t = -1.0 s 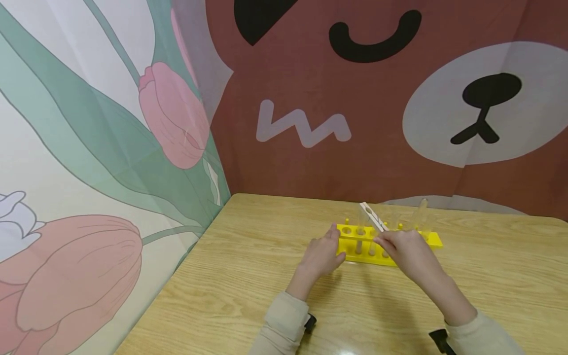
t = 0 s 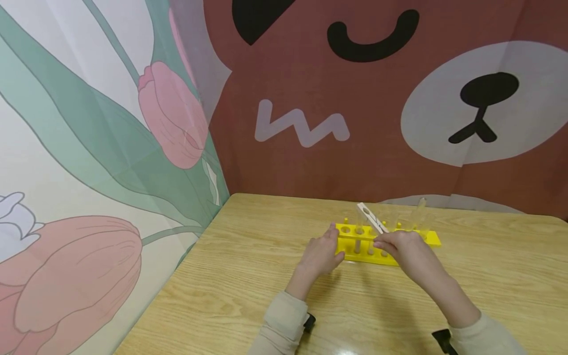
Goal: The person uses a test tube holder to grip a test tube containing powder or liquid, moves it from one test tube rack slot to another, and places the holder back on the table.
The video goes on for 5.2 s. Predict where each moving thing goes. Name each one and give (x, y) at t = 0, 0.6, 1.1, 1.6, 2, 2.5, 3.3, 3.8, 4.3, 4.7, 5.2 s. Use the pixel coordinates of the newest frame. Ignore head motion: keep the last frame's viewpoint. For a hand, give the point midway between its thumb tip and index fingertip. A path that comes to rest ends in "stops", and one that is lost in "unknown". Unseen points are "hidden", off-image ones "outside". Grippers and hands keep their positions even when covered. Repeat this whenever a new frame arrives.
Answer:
white test tube holder clamp: (377, 224) (378, 225) (380, 224) (379, 228) (380, 229) (382, 231) (384, 234) (386, 238) (388, 240) (389, 242) (391, 243)
right hand: (376, 247) (380, 239) (380, 237) (385, 239) (386, 241) (389, 242) (391, 246) (395, 248) (397, 251) (399, 253) (401, 256)

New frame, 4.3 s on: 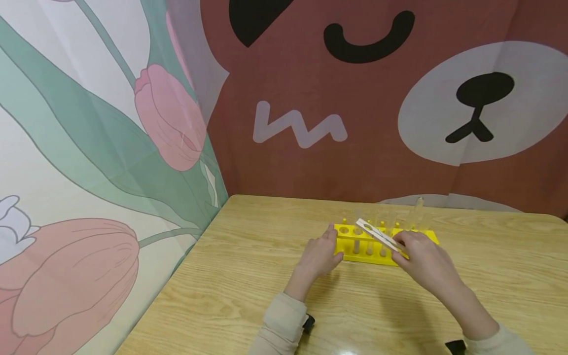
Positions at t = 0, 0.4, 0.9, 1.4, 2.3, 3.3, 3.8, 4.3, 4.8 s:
white test tube holder clamp: (386, 240) (388, 242) (389, 243) (392, 245) (395, 248) (397, 255) (399, 255) (401, 259) (402, 263)
right hand: (396, 251) (397, 253) (399, 255) (402, 258) (405, 261) (409, 268) (410, 270) (413, 273) (418, 277)

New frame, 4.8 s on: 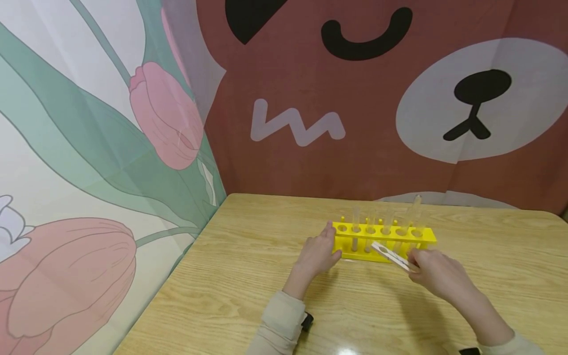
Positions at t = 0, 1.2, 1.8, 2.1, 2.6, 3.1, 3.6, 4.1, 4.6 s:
white test tube holder clamp: (400, 260) (403, 266) (404, 268) (404, 269) (405, 270) (405, 270) (406, 272) stops
right hand: (416, 275) (420, 282) stops

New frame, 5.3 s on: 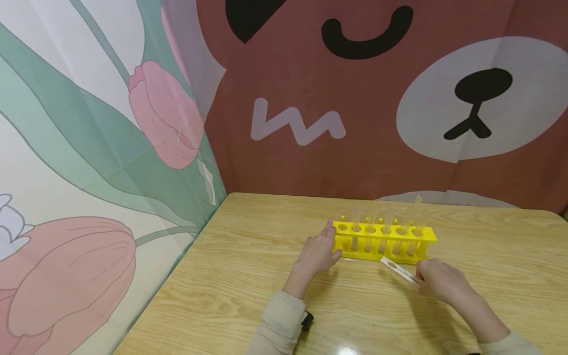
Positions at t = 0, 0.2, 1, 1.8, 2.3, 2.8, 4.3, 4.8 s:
white test tube holder clamp: (409, 276) (410, 277) hidden (412, 282) (413, 282) (414, 282) (413, 287) (414, 287)

